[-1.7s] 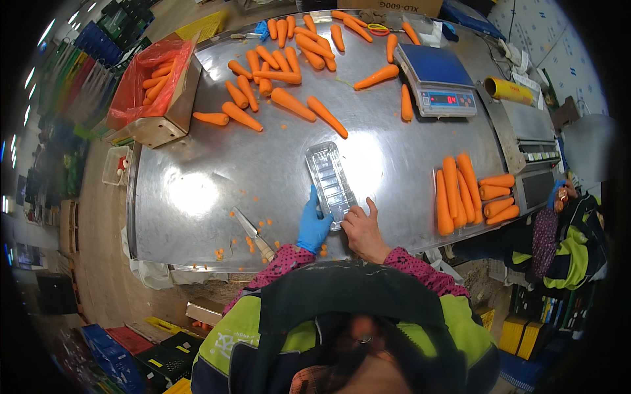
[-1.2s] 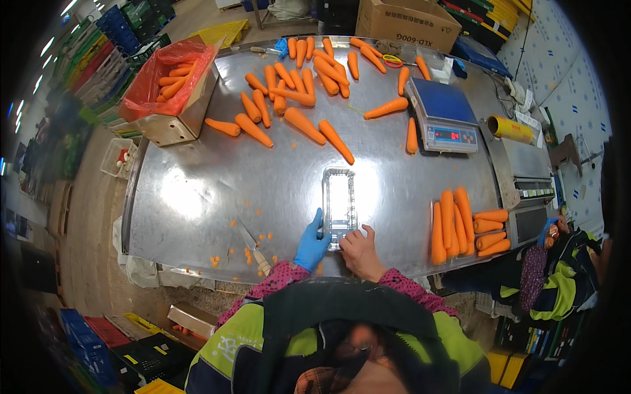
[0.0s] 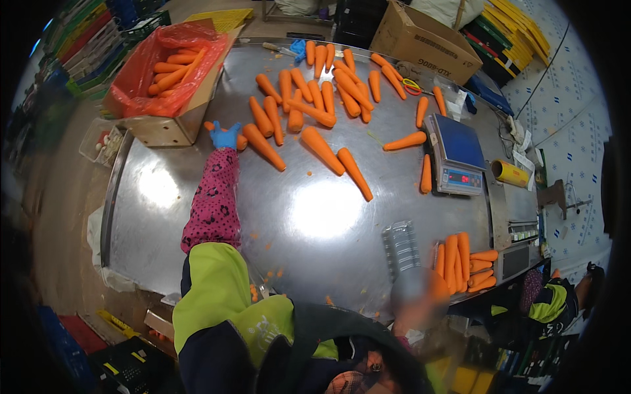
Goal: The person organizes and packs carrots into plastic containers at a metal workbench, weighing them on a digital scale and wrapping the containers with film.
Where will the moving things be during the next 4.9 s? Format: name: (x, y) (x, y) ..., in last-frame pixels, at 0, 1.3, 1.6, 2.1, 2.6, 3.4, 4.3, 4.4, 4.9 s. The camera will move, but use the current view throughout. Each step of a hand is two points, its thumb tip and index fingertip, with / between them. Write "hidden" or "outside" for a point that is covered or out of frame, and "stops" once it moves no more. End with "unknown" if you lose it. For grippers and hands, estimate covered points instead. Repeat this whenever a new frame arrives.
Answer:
thick carrot: hidden hidden hidden hidden hidden (372, 79) (318, 210) (322, 220) (345, 275)
thick carrot: hidden hidden hidden hidden hidden hidden (345, 206) (348, 217) (362, 292)
long slender carrot: hidden (311, 92) (342, 137) (366, 179) (380, 217) (388, 210) stops
small carrot: hidden hidden (334, 78) (364, 90) stops
left hand: (244, 127)/(222, 120) (314, 87)/(303, 70) (343, 100)/(333, 80) (366, 139)/(370, 121) (404, 151)/(406, 131) (375, 94)/(366, 83) (343, 232)/(346, 196) (345, 243)/(348, 208) (355, 303)/(364, 276)
right hand: (410, 299)/(429, 293) (402, 321)/(416, 315) (401, 317)/(414, 313) (398, 314)/(409, 306) (397, 309)/(407, 301) (391, 326)/(395, 315) (427, 303)/(429, 299) (424, 297)/(429, 290) (357, 267)/(368, 236)

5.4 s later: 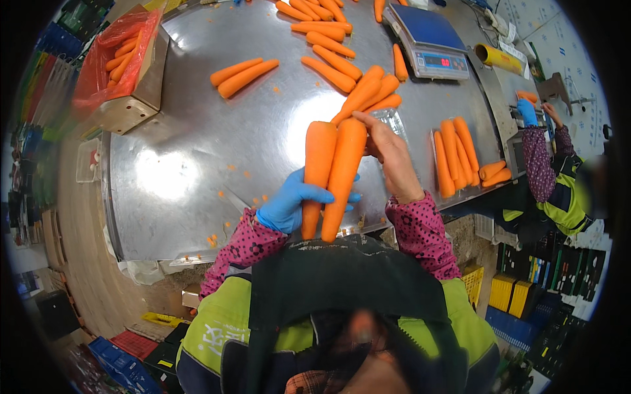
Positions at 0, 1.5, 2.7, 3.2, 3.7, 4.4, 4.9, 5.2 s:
clear plastic tray: hidden hidden (396, 127) (211, 162) (233, 165) (319, 162) (309, 160) (321, 156)
thick carrot: (317, 175) (300, 158) (278, 159) (246, 202) (246, 202) (248, 208) (284, 190) (335, 155)
thick carrot: (343, 175) (339, 151) (333, 152) (307, 168) (310, 158) (319, 154) (310, 155) (317, 155)
left hand: (331, 197)/(344, 166) (327, 171)/(313, 149) (322, 157)/(298, 126) (225, 179)/(211, 156) (245, 177)/(228, 164) (221, 209)/(226, 186) (265, 179)/(280, 157) (312, 143)/(301, 108)
right hand: (371, 127)/(358, 116) (471, 281)/(451, 273) (405, 176)/(411, 172) (312, 198)/(293, 172) (315, 166)/(314, 147) (316, 156)/(324, 136) (321, 169)/(313, 156) (334, 154)/(327, 142)

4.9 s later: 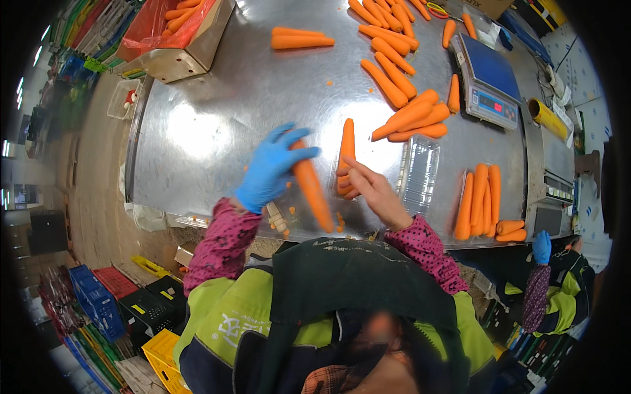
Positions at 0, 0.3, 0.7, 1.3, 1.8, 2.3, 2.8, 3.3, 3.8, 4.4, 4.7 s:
stack of clear plastic trays: (418, 175) (418, 175) (418, 175) (418, 175) (418, 175) (418, 175) (418, 175) (418, 175) (440, 190) (451, 180) (454, 181)
clear plastic tray: (343, 163) (355, 161) (346, 162) (339, 169) (385, 160) (446, 200) (478, 177) (492, 173) stops
thick carrot: (310, 183) (368, 165) (357, 148) (347, 156) (391, 154) (453, 193) (483, 172) (499, 172) stops
thick carrot: (346, 158) (352, 160) (344, 160) (335, 170) (379, 167) (442, 200) (473, 176) (488, 171) stops
long slender carrot: (402, 119) (402, 119) (402, 119) (402, 119) (402, 119) (402, 119) (402, 119) (402, 119) (387, 125) (357, 142) (372, 151)
left hand: (295, 167)/(316, 151) (350, 146)/(349, 109) (335, 168)/(332, 137) (344, 167)/(336, 157) (375, 175)/(373, 153) (393, 195)/(392, 169) (391, 196)/(387, 173) (407, 190)/(412, 166) (364, 143)/(363, 122) (335, 165)/(334, 144) (352, 169)/(353, 146)
right hand: (352, 174)/(347, 159) (369, 164)/(365, 149) (362, 167)/(371, 148) (352, 183)/(360, 179) (360, 201)/(405, 159) (429, 214)/(461, 197) (464, 192)/(489, 179) (461, 175)/(476, 165) (418, 234)/(432, 221) (444, 229)/(446, 221) (446, 229)/(453, 228)

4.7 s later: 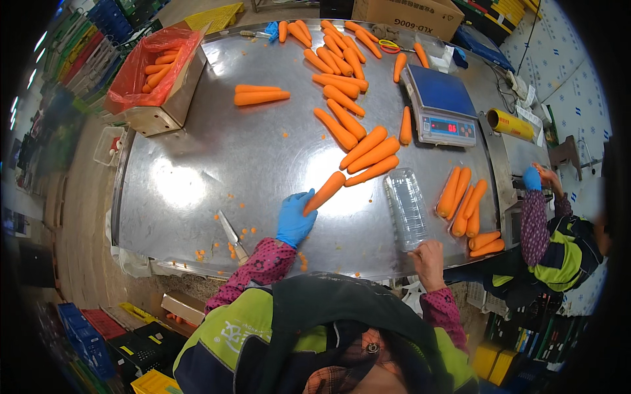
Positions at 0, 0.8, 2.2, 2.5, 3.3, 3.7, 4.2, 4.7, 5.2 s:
clear plastic tray: hidden (340, 263) (338, 233) stops
long slender carrot: (324, 193) (296, 196) (263, 181) stops
large tapered carrot: (364, 147) (364, 147) (306, 208) (281, 214) (285, 217) (344, 199) (337, 210) (334, 212) (323, 237)
large thick carrot: (375, 155) (375, 155) (375, 155) (376, 156) (392, 152) (375, 197) (364, 204) (352, 198) (341, 239)
left hand: (312, 212)/(310, 191) (286, 213)/(288, 196) (310, 208)/(314, 190) (277, 211)/(288, 197) (289, 216)/(293, 207) (356, 205)/(358, 166) (347, 198)/(353, 174) (341, 199)/(350, 185) (325, 227)/(327, 216)
right hand: (412, 255)/(417, 253) (348, 264)/(348, 253) (342, 222)/(347, 211) (380, 164)/(371, 153) (408, 169)/(423, 148) (374, 228)/(406, 197) (401, 224)/(380, 223) (385, 221)/(371, 214) (342, 248)/(344, 237)

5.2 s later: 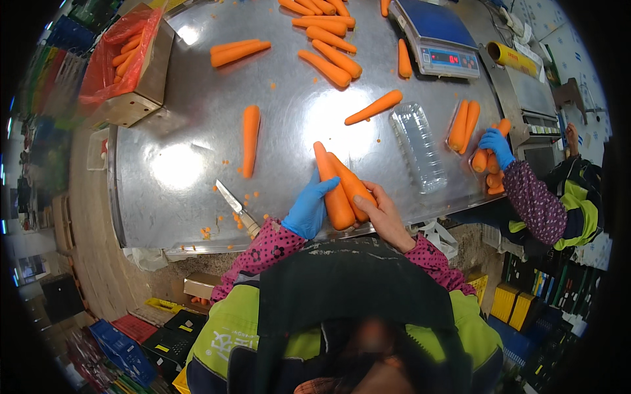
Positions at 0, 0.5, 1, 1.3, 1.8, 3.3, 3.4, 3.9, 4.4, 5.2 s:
clear plastic tray: (340, 202) (333, 198) (336, 198) (334, 193) (330, 190) (339, 168) (342, 167) (345, 151) (348, 134) (348, 134)
large tapered carrot: (333, 188) (325, 184) (329, 182) (326, 182) (323, 184) (338, 178) (341, 175) (399, 140) (431, 23) (434, 32)
large thick carrot: (353, 187) (342, 179) (357, 167) (341, 153) (332, 168) (345, 158) (348, 154) (383, 108) (442, 19) (451, 24)
left hand: (334, 176)/(334, 164) (322, 189)/(317, 167) (329, 206)/(311, 169) (330, 208)/(310, 172) (334, 207)/(306, 165) (341, 170)/(336, 164) (343, 169)/(337, 161) (361, 136)/(355, 130) (331, 179)/(328, 163) (334, 171)/(313, 164)
right hand: (356, 197)/(356, 185) (346, 213)/(355, 185) (364, 181)/(372, 161) (342, 135)/(353, 131) (337, 184)/(348, 173) (358, 197)/(346, 158) (356, 199)/(349, 152) (401, 144)/(386, 98) (432, 39)/(443, 13) (464, 18)/(466, 23)

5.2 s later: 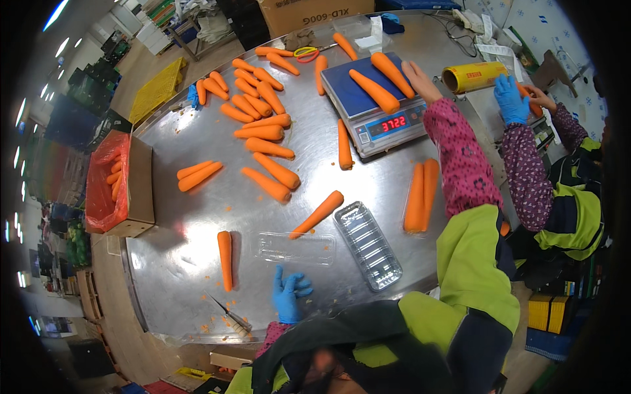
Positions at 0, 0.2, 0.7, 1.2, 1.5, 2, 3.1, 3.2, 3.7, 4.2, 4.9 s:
clear plastic tray: (296, 248) (296, 248) (293, 249) (285, 263) (275, 271) (324, 288) (426, 190) (442, 189) (442, 195) stops
large tapered carrot: (375, 92) (375, 92) (374, 113) (283, 260) (278, 269) (322, 286) (420, 186) (437, 185) (437, 197) stops
large thick carrot: (391, 74) (391, 68) (378, 99) (282, 246) (276, 254) (334, 270) (433, 182) (449, 182) (449, 191) stops
left hand: (293, 277)/(280, 269) (299, 277)/(285, 271) (301, 263)/(276, 257) (296, 270)/(280, 256) (285, 284)/(279, 268) (314, 297)/(315, 271) (284, 283)/(279, 266) (273, 287)/(269, 271) (274, 286)/(274, 269) (281, 287)/(282, 270) (296, 290)/(295, 273)
right hand: (400, 63)/(410, 62) (376, 73)/(393, 60) (371, 125)/(369, 96) (302, 273)/(288, 240) (284, 284)/(284, 256) (321, 290)/(352, 253) (410, 198)/(419, 178) (424, 194)/(434, 177) (367, 266)/(380, 247) (372, 286)/(373, 270) (366, 286)/(363, 278)

